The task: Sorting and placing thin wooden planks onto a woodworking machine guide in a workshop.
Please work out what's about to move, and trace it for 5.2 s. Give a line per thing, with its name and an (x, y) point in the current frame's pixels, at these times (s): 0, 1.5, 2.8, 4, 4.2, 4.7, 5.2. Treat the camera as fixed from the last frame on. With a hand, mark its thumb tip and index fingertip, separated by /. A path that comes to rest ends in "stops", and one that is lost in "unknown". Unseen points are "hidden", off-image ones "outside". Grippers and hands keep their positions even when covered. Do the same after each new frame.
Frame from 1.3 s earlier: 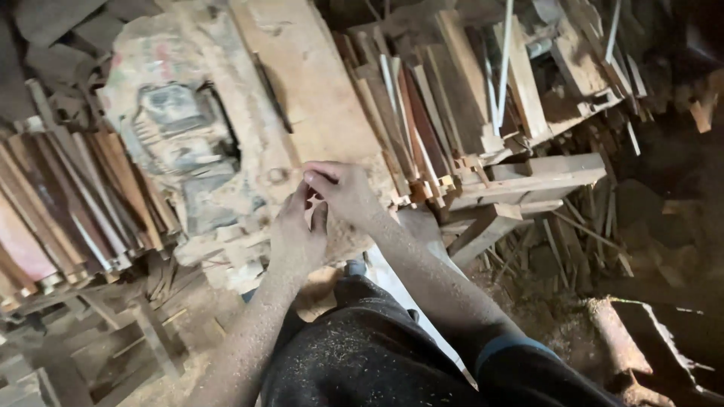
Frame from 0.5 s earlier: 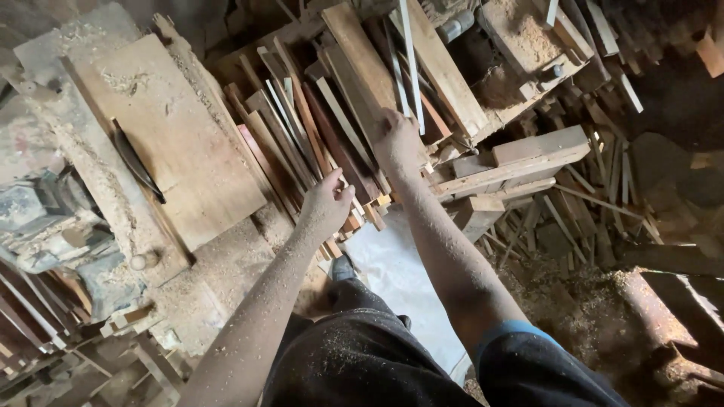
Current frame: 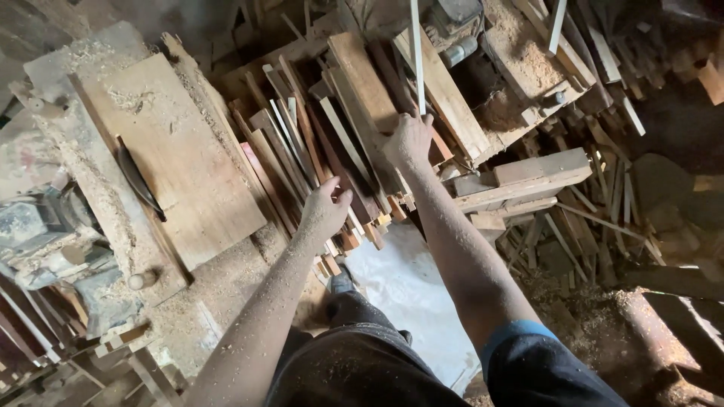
brown wooden plank: (370, 95) (195, 289) (162, 233) (199, 252) (208, 307) (165, 309) (218, 282)
left hand: (352, 195)/(343, 180) (219, 337)/(223, 317) (203, 309)/(184, 263) (245, 313)/(207, 295) (226, 344)/(237, 339) (143, 356)/(163, 336) (265, 345)/(222, 315)
right hand: (370, 137)/(393, 125) (183, 267)/(196, 250) (177, 248)/(186, 234) (230, 264)/(232, 259) (235, 299)/(221, 287) (153, 335)/(186, 335) (213, 261)/(225, 253)

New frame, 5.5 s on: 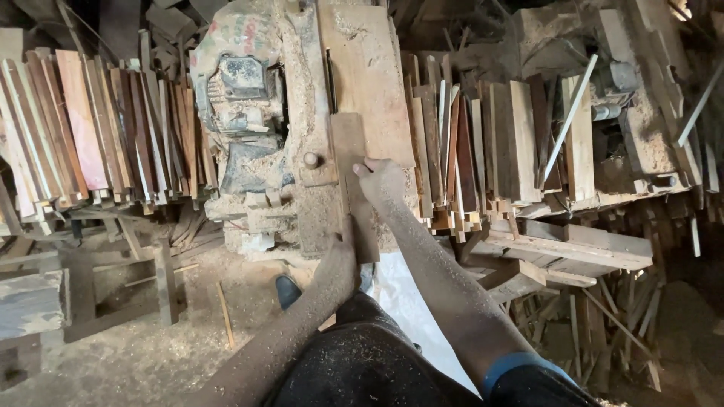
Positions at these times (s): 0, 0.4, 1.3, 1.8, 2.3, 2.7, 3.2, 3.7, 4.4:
brown wooden plank: (354, 185) (353, 178) (348, 135) (348, 119) (365, 189) (408, 156) (356, 197) (350, 181) (347, 148)
left hand: (353, 267)/(342, 219) (346, 262)/(343, 214) (342, 218)/(340, 172) (342, 186)/(338, 153) (367, 243)/(356, 230) (391, 199)/(383, 198) (352, 228)/(347, 225) (351, 264)/(344, 213) (343, 231)/(342, 184)
right hand: (349, 168)/(357, 163) (353, 157)/(361, 152) (343, 152)/(358, 146) (342, 134)/(355, 127) (372, 203)/(387, 190) (411, 165)/(419, 156) (351, 186)/(358, 180) (342, 169)/(351, 164) (342, 138)/(349, 134)

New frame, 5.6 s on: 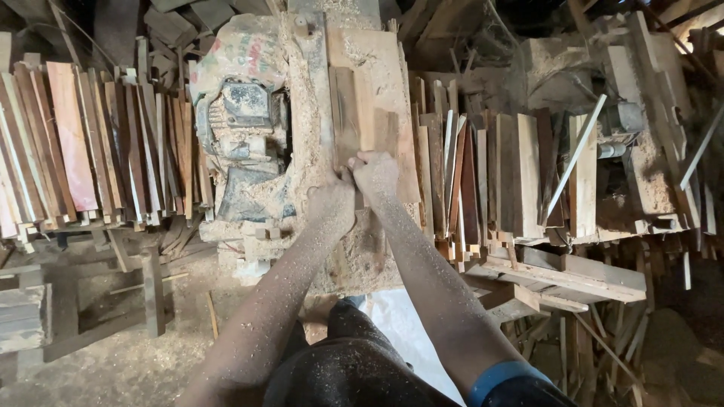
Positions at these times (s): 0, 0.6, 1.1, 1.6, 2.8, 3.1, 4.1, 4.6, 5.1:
brown wooden plank: (346, 136) (356, 213) (389, 191) (354, 232) (351, 179) (350, 163) (358, 230) (380, 254) (217, 252)
thin brown wood strip: (393, 156) (393, 156) (393, 156) (393, 156) (393, 156) (393, 156) (386, 168) (379, 239) (255, 209)
left hand: (340, 205)/(343, 171) (347, 277)/(347, 261) (358, 239)/(341, 204) (369, 296)/(341, 254) (348, 262)/(346, 215) (347, 238)/(348, 209) (365, 290)/(355, 284) (368, 301)/(354, 293) (264, 285)/(259, 285)
right hand: (346, 162)/(352, 156) (357, 241)/(362, 233) (368, 192)/(380, 209) (344, 220)/(350, 213) (349, 197)/(351, 194) (343, 183)/(347, 180) (375, 233)/(390, 226) (360, 310)/(363, 303) (255, 309)/(261, 294)

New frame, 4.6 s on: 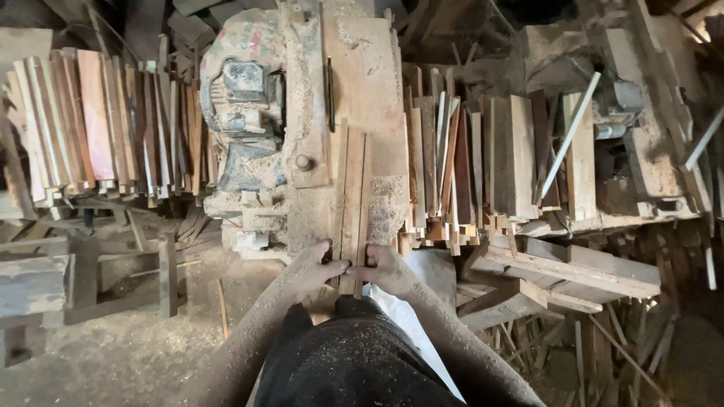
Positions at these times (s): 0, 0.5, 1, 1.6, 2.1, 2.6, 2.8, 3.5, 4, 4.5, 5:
brown wooden plank: (352, 207) (188, 183) outside outside outside hidden hidden hidden hidden hidden hidden
pale yellowish wooden plank: (521, 156) (521, 156) (521, 156) (521, 156) (521, 156) (521, 156) (521, 156) (517, 142) (507, 154) (457, 179) (374, 197)
thin brown wood strip: (364, 209) (229, 173) (60, 138) (53, 119) hidden hidden hidden hidden hidden hidden hidden
left hand: (349, 263)/(337, 258) (243, 236)/(240, 237) (77, 197)/(79, 200) (68, 165)/(49, 156) (82, 156)/(84, 145) (270, 163)/(275, 150) (371, 169)/(368, 157) (508, 201)/(488, 187) (500, 184)/(480, 173) (432, 148)/(453, 115) (372, 227)/(363, 225)
right hand: (339, 271)/(345, 267) (233, 255)/(241, 244) (68, 207)/(76, 200) (53, 163)/(75, 143) (115, 169)/(121, 146) (284, 170)/(288, 135) (372, 175)/(378, 152) (501, 198)/(535, 194) (476, 197)/(504, 195) (462, 167)/(466, 156) (381, 182)/(386, 174)

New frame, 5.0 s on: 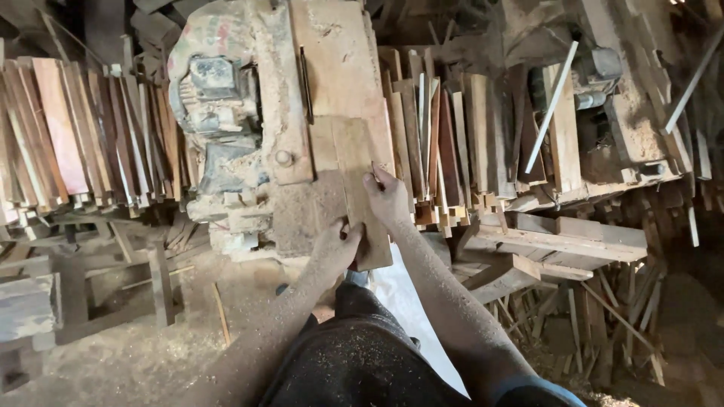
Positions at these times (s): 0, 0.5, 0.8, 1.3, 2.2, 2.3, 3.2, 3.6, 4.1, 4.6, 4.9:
pale yellowish wooden plank: (362, 190) (332, 188) (330, 178) (328, 149) (324, 129) (330, 156) (339, 190) (329, 185) (330, 164) (324, 131) (324, 113)
left hand: (362, 222)/(353, 219) (349, 261)/(323, 230) (331, 262)/(320, 217) (319, 234)/(317, 183) (328, 192)/(322, 162) (341, 227)/(321, 197) (329, 240)/(325, 229) (341, 270)/(321, 219) (322, 253)/(322, 201) (317, 210)/(318, 166) (316, 183)/(318, 146)
right hand: (367, 174)/(372, 165) (324, 173)/(332, 166) (325, 163)/(331, 160) (322, 131)/(329, 131) (333, 145)/(333, 146) (339, 173)/(335, 171) (330, 170)/(334, 167) (318, 171)/(323, 165) (318, 150)/(324, 147) (319, 149)/(324, 155) (316, 127)/(324, 129)

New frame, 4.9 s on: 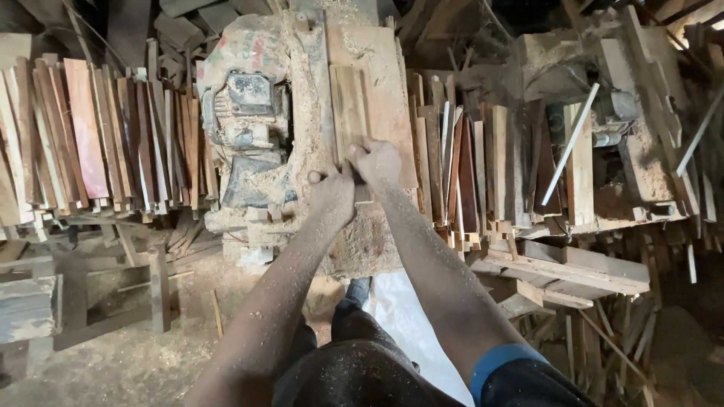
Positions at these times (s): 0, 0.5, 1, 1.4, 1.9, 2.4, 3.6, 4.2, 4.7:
pale yellowish wooden plank: (352, 133) (366, 210) (413, 177) (365, 208) (352, 201) (350, 181) (348, 150) (372, 222) (365, 194)
left hand: (340, 202)/(344, 165) (369, 267)/(359, 257) (390, 217)/(373, 205) (363, 249)/(354, 238) (362, 281)/(343, 237) (347, 269)/(345, 215) (350, 217)/(342, 201) (348, 234)/(356, 261) (368, 241)/(353, 241)
right hand: (345, 147)/(351, 149) (374, 218)/(389, 209) (407, 183)/(416, 174) (365, 218)/(370, 212) (335, 200)/(356, 201) (336, 178)/(356, 179) (334, 174)/(353, 172) (373, 225)/(364, 208) (375, 188)/(397, 171)

